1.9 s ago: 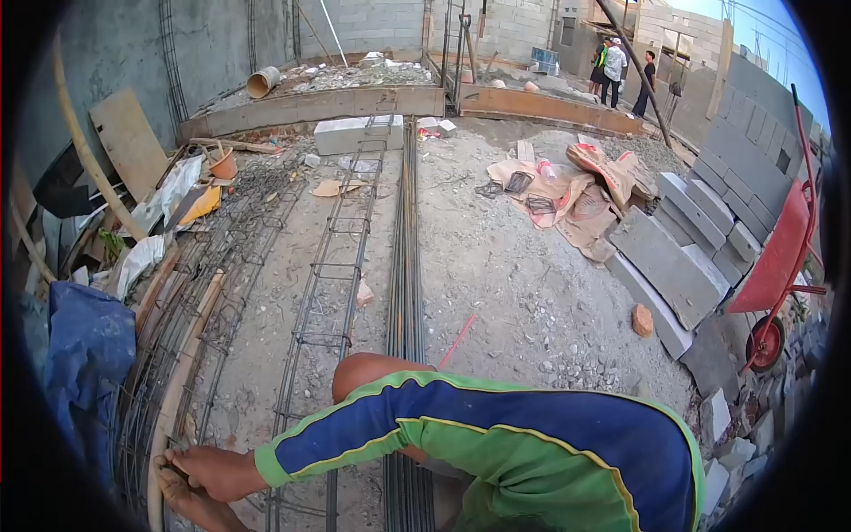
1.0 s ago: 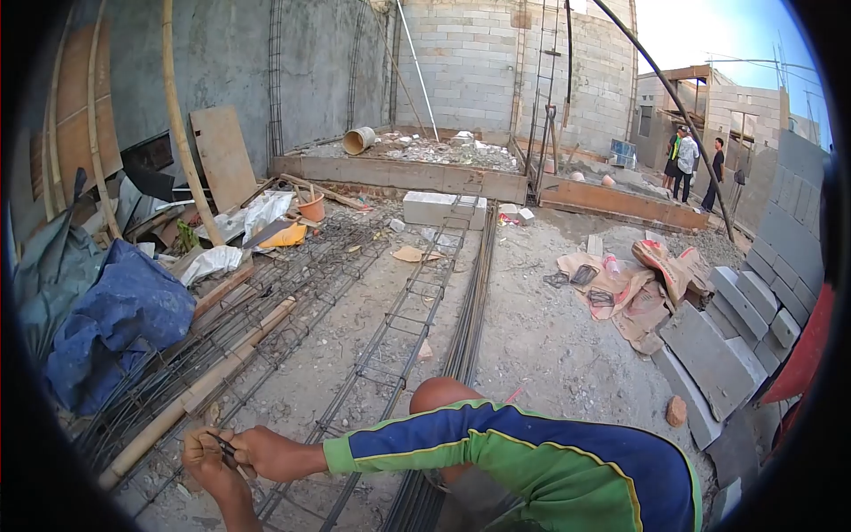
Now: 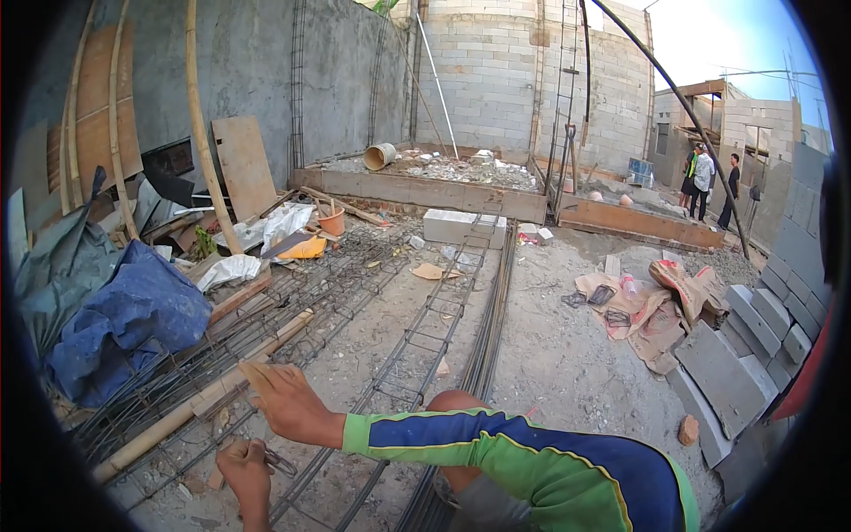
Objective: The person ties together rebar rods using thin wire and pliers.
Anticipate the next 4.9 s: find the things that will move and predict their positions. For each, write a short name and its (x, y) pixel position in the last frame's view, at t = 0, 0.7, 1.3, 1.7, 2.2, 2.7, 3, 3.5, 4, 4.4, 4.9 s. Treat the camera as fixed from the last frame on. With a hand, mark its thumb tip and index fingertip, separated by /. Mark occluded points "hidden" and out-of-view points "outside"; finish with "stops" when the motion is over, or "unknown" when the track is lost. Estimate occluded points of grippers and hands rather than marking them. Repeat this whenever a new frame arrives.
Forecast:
thin tie wire: (275, 460) (237, 443) (256, 448) (252, 445) (248, 450) (253, 476) (250, 456) (250, 480) (241, 465) (245, 478) (342, 530)
left hand: (264, 446)/(274, 460) (189, 431)/(196, 423) (200, 430)/(206, 426) (196, 434)/(204, 434) (176, 431)/(184, 430) (186, 436)/(196, 442) (184, 440)/(195, 445) (179, 441)/(187, 447) (162, 439)/(175, 447) (184, 447)/(197, 453) (303, 515)/(298, 527)
right hand: (255, 399)/(238, 377) (284, 453)/(266, 449) (298, 464)/(269, 445) (288, 467)/(283, 472) (285, 458)/(291, 466) (297, 493)/(299, 496) (293, 460)/(295, 465) (296, 493)/(304, 498) (288, 473)/(292, 483) (287, 484)/(282, 492) outside

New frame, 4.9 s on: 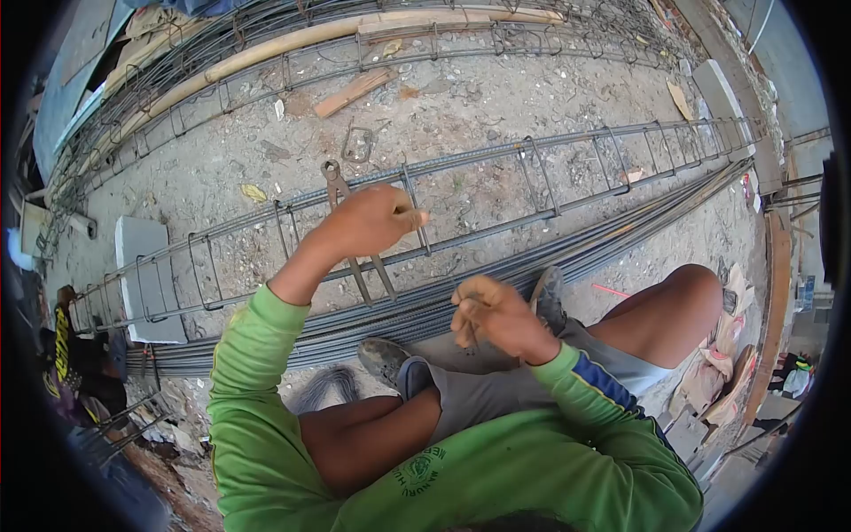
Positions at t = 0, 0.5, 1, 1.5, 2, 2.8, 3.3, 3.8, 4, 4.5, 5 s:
rusty steel pliers: (359, 258) (359, 258) (359, 258) (359, 258) (359, 258) (359, 258) (359, 258) (359, 258) (359, 258) (359, 258) (345, 230)
thin tie wire: (445, 266) (432, 266) (436, 267) (438, 269) (440, 243) (428, 227) (437, 254) (433, 267) (430, 269) (426, 269) (435, 271)
left hand: (420, 216)/(395, 224) (411, 232)/(404, 238) (422, 234)/(416, 234) (426, 254)/(424, 250) (411, 286)/(429, 267) (426, 251)/(413, 215) (419, 253)/(422, 208) (424, 253)/(438, 214) (423, 252)/(436, 213) (422, 251)/(433, 216) (364, 217)/(323, 174)
right hand: (465, 304)/(458, 302) (444, 293)/(438, 288) (447, 289)/(443, 282) (450, 285)/(451, 282) (455, 222)/(460, 221) (453, 225)/(454, 219) (445, 286)/(449, 267) (441, 293)/(440, 291) (430, 302)/(429, 300) (428, 288)/(425, 296) (453, 279)/(454, 256)

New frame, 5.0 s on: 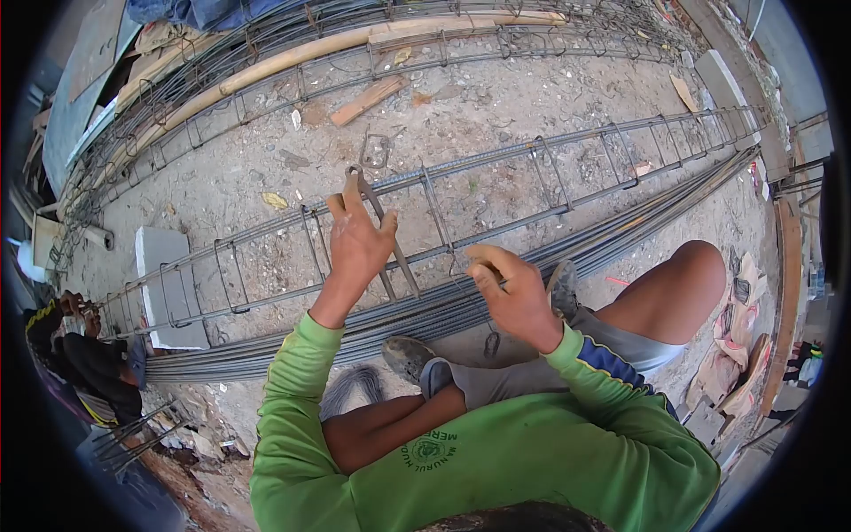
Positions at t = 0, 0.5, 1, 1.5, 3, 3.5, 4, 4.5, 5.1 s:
rusty steel pliers: (382, 223) (460, 239) (499, 295) (496, 295) (507, 310) (516, 305) (519, 288) (496, 213) (504, 210)
thin tie wire: (459, 263) (479, 262) (456, 262) (451, 265) (469, 262) (463, 252) (432, 262) hidden hidden
left hand: (389, 217)/(349, 177) (453, 239)/(421, 186) (434, 247)/(451, 243) (436, 250)/(444, 251) (499, 305)/(499, 295) (507, 298)/(511, 285) (522, 273)/(515, 258) (492, 211)/(482, 196) (486, 216)/(483, 199)
right hand: (476, 269)/(475, 248) (438, 326)/(434, 292) (511, 337)/(509, 300) (514, 335)/(508, 297) (506, 339)/(503, 341) (511, 340)/(528, 332) (538, 307)/(514, 267) (496, 191)/(458, 179) (503, 185)/(471, 176)

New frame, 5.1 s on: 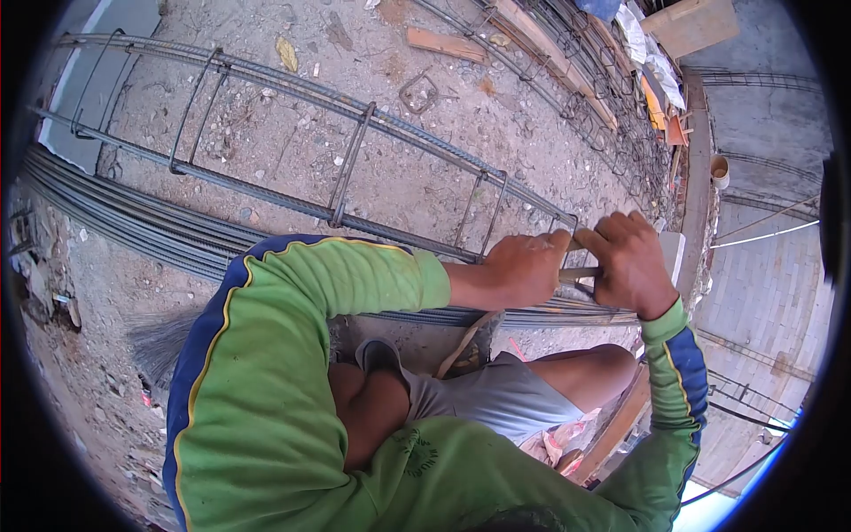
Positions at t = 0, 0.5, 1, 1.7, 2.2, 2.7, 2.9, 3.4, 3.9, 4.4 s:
rusty steel pliers: (572, 277) (492, 338) (471, 339) (481, 344) (483, 330) (504, 333) (497, 325) (490, 340) (481, 341) (493, 340)
left hand: (548, 267)/(551, 250) (482, 333)/(517, 333) (469, 324)/(475, 314) (473, 337)/(488, 328) (472, 322)/(488, 311) (483, 320)/(493, 312) (472, 317)/(478, 310) (473, 330)/(486, 322) (485, 349)/(486, 341) (538, 243)/(550, 229)
right hand: (599, 266)/(588, 242) (480, 366)/(478, 361) (471, 359)/(462, 350) (464, 374)/(454, 373) (482, 352)/(468, 357) (508, 348)/(493, 354) (503, 344)/(487, 350) (488, 365)/(502, 346) (487, 373)/(460, 366) (518, 376)/(485, 370)

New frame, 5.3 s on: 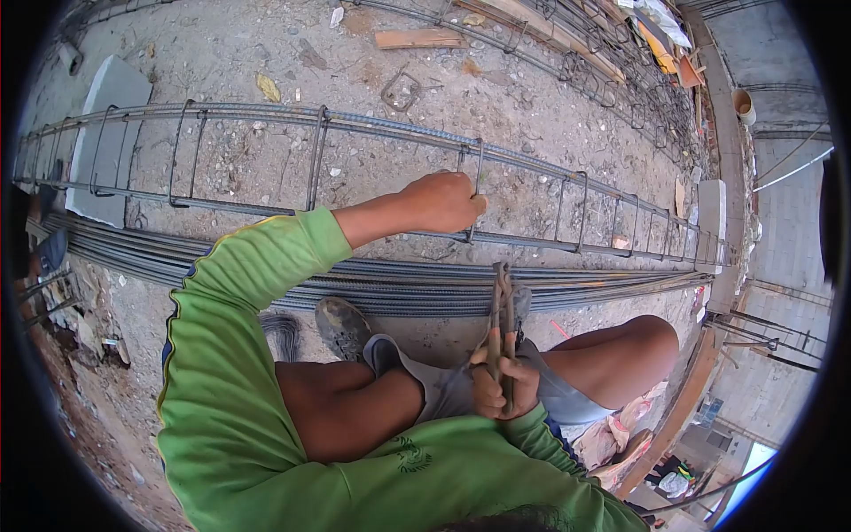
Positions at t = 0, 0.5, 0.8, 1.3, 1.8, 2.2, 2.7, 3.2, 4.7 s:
rusty steel pliers: (503, 326) (475, 317) (488, 313) (511, 310) (571, 236) (550, 235) (620, 208) (614, 226) (614, 226)
thin tie wire: (489, 246) (475, 225) (482, 238) (498, 175) (547, 162) (535, 173) (542, 337) (569, 276) (477, 159)
left hand: (482, 204)/(453, 210) (489, 158)/(503, 181) (492, 162)/(502, 178) (491, 164)/(487, 165) (557, 172)/(555, 186) (540, 192)/(530, 200) (527, 340)/(513, 330) (578, 256)/(567, 263) (453, 114)/(446, 111)
right hand: (509, 361)/(473, 355) (466, 354)/(451, 342) (491, 350)/(468, 336) (512, 349)/(496, 338) (580, 282)/(575, 259) (552, 277)/(556, 251) (610, 241)/(628, 212) (563, 292)/(548, 277) (499, 184)/(484, 196)

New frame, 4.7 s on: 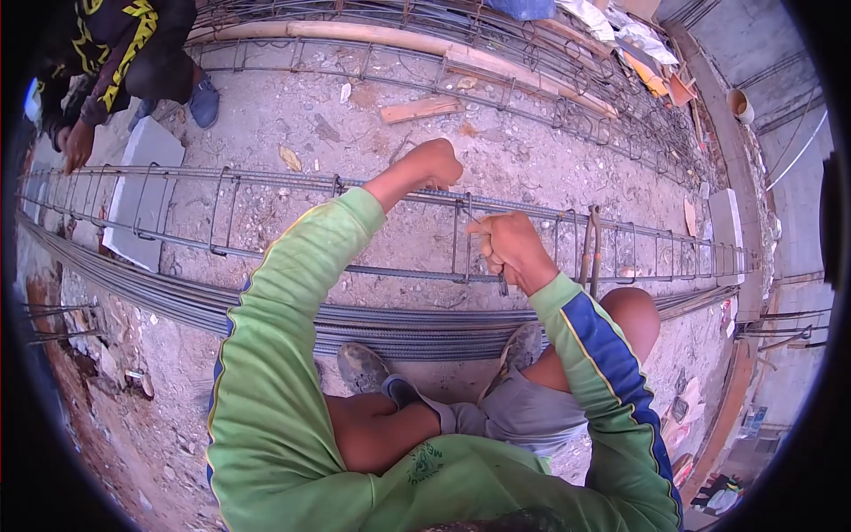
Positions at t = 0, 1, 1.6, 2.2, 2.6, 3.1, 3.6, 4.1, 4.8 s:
thin tie wire: (467, 210) (477, 181) (476, 194) (477, 192) (476, 203) (472, 210) (470, 211) (479, 195) (470, 184)
left hand: (445, 174)/(440, 172) (469, 180)/(465, 181) (470, 192)/(463, 191) (467, 193)/(456, 190) (468, 190)/(456, 189) (468, 190)/(457, 190) (466, 192)/(463, 191) (465, 193)/(465, 190) (455, 196)/(458, 198)
right hand: (484, 228)/(473, 240) (505, 191)/(503, 188) (493, 197)/(495, 196) (488, 216)/(483, 193) (478, 239)/(473, 224) (477, 237)/(480, 223) (472, 227)/(466, 218) (498, 198)/(499, 203) (476, 171)/(480, 170)

